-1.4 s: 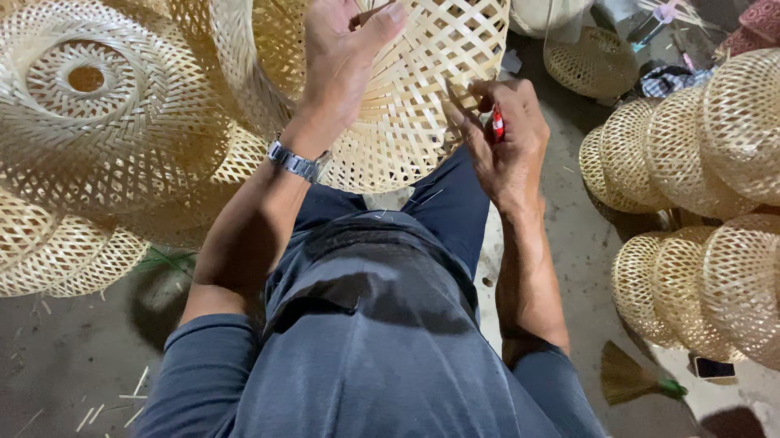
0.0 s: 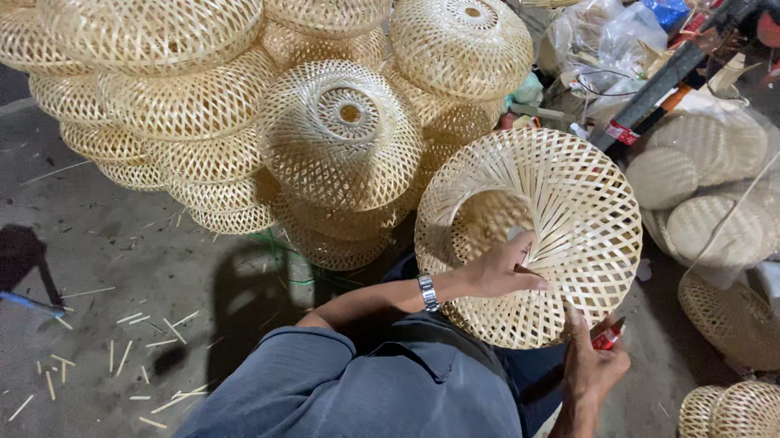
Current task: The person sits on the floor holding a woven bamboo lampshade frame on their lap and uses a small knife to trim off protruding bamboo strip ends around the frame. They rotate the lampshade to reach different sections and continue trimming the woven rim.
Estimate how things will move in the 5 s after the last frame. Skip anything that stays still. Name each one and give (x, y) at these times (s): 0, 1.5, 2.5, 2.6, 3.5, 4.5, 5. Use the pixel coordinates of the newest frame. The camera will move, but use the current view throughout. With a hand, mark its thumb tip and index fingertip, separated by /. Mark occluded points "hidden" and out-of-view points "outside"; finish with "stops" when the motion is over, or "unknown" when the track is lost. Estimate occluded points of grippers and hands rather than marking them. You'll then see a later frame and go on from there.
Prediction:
left hand: (549, 289)/(545, 245) (536, 284)/(520, 268) (535, 282)/(521, 266) (534, 282)/(518, 267) (534, 279)/(515, 263) (533, 281)/(513, 264) (543, 264)/(527, 250)

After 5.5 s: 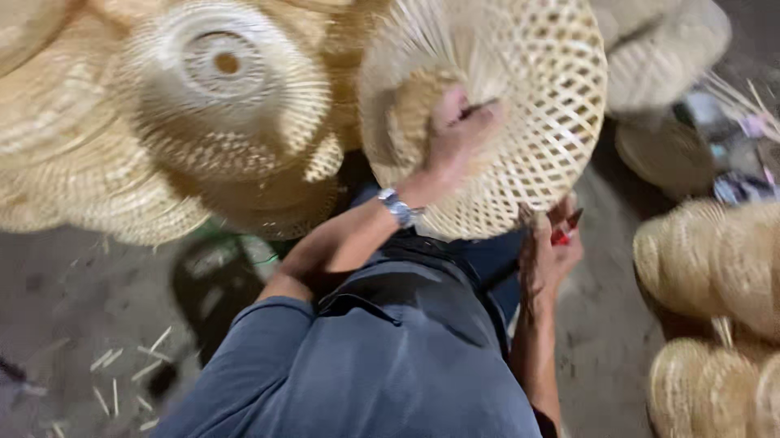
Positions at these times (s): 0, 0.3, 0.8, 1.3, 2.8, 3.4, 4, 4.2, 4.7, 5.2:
woven bamboo lampshade: (483, 107) (507, 113) (489, 131) (497, 126) (487, 112) (521, 105) (497, 70) (467, 61) (468, 45) (466, 69)
small knife with red band: (562, 236) (562, 238) (598, 233) (591, 231) (592, 217) (616, 215) (535, 242) (537, 243) (587, 235) (579, 247)
left hand: (499, 105)/(481, 111) (520, 75)/(514, 84) (514, 88)/(520, 89) (519, 98)/(527, 86) (518, 132)/(522, 93) (534, 145)/(540, 77) (530, 128)/(497, 28) (509, 131)/(477, 49) (508, 144)/(474, 47) (505, 172)/(475, 71)
right hand: (544, 217)/(560, 192) (546, 217)/(554, 199) (560, 204)/(588, 188) (545, 201)/(577, 199) (552, 190)/(586, 174) (570, 202)/(593, 167) (556, 216)/(538, 212) (555, 222)/(543, 207) (629, 206)/(607, 183) (616, 210)/(606, 186)

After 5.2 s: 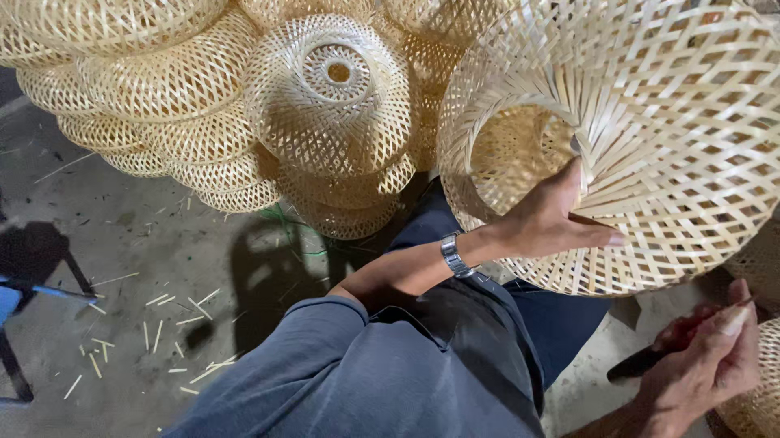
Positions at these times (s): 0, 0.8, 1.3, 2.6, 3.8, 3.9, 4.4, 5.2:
woven bamboo lampshade: (606, 142) (612, 160) (609, 152) (569, 169) (577, 119) (575, 119) (583, 124) (550, 149)
small knife with red band: (682, 337) (666, 337) (661, 334) (680, 301) hidden hidden (665, 304) (664, 282)
left hand: (621, 244)/(612, 145) (607, 239)/(615, 171) (604, 239)/(612, 163) (611, 236)/(613, 163) (612, 221)/(596, 139) (612, 219)/(597, 139) (617, 202)/(595, 116) (615, 213)/(606, 141)
right hand: (738, 313)/(726, 285) (721, 314)/(693, 284) (710, 308)/(687, 285) (647, 287)/(762, 274) (674, 261)/(693, 239) (686, 265)/(714, 242) (649, 288)/(693, 258) (633, 270)/(758, 251)

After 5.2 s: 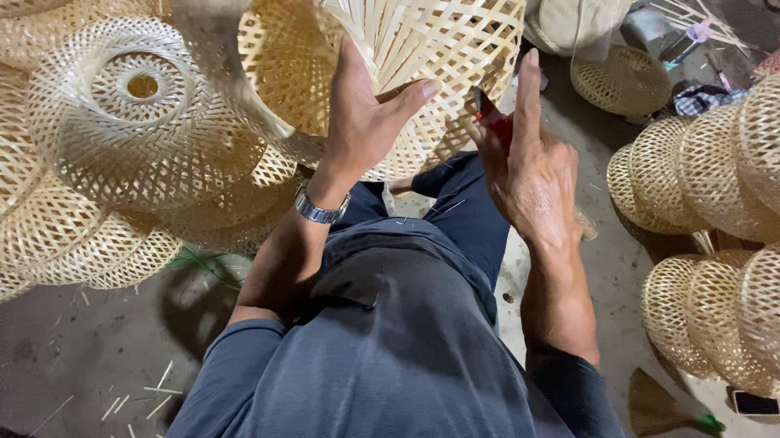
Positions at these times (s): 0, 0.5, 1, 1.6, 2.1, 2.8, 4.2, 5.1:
woven bamboo lampshade: (353, 51) (367, 15) (375, 2) (363, 17) (373, 43) (362, 27) (350, 43) (337, 40)
small knife with red band: (498, 127) (505, 112) (506, 115) (508, 118) (507, 108) hidden (491, 119) (519, 117)
left hand: (435, 85)/(396, 21) (449, 86)/(407, 20) (446, 81)/(385, 12) (445, 86)/(395, 25) (446, 87)/(402, 51) (429, 45)/outside (435, 63)/(395, 4) (434, 81)/(393, 27)
right hand: (478, 130)/(542, 63) (488, 121)/(536, 37) (478, 110)/(481, 70) (486, 124)/(472, 84) (485, 124)/(469, 85) (503, 130)/(511, 100) (474, 123)/(510, 70) (493, 120)/(567, 48)

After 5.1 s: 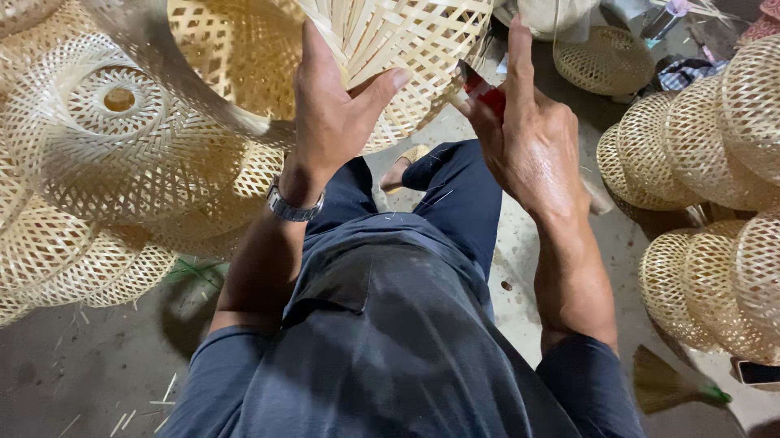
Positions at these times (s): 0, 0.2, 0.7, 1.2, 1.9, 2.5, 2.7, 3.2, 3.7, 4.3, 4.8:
woven bamboo lampshade: (299, 34) (291, 35) (301, 39) (295, 44) (326, 53) (309, 59) (306, 59) (320, 63) (321, 59) (320, 66) (323, 55)
small knife with red band: (490, 100) (489, 99) (465, 91) (478, 101) (470, 110) (464, 117) (455, 111) (424, 156) (453, 109) (448, 102) (445, 96)
left hand: (402, 69)/(354, 16) (408, 74)/(362, 19) (395, 72)/(350, 18) (394, 75)/(350, 27) (410, 77)/(367, 19) (405, 69)/(362, 15) (410, 69)/(363, 9) (405, 63)/(369, 16) (401, 66)/(359, 14) (410, 76)/(372, 26) (414, 70)/(377, 29)
right hand: (466, 105)/(530, 25) (467, 111)/(527, 17) (453, 102)/(514, 37) (455, 107)/(499, 39) (540, 76)/(564, 39) (448, 126)/(486, 60) (442, 122)/(460, 56) (405, 159)/(400, 129) (438, 110)/(472, 54) (493, 81)/(503, 40) (439, 106)/(453, 64)

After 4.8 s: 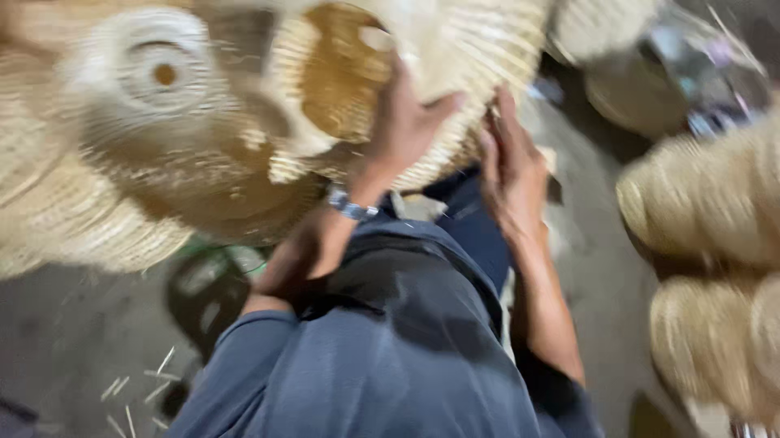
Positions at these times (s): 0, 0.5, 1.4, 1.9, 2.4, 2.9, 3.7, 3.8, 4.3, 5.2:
woven bamboo lampshade: (378, 67) (384, 43) (504, 22) (477, 58) (455, 87) (431, 64) (411, 43) (408, 43) (427, 48) (399, 49)
small knife with red band: (491, 124) (503, 147) (533, 181) (527, 195) (540, 162) (544, 156) (538, 119) (544, 145) (571, 250) (541, 173)
left hand: (464, 93)/(434, 49) (454, 109)/(419, 50) (451, 8)/outside unknown
right hand: (483, 133)/(505, 95) (485, 147)/(469, 114) (503, 170)/(511, 168) (525, 180)/(513, 177) (508, 149)/(535, 124) (515, 145)/(538, 119) (517, 134)/(560, 92) (520, 136)/(544, 97) (607, 140)/(648, 102) (553, 116)/(581, 78)

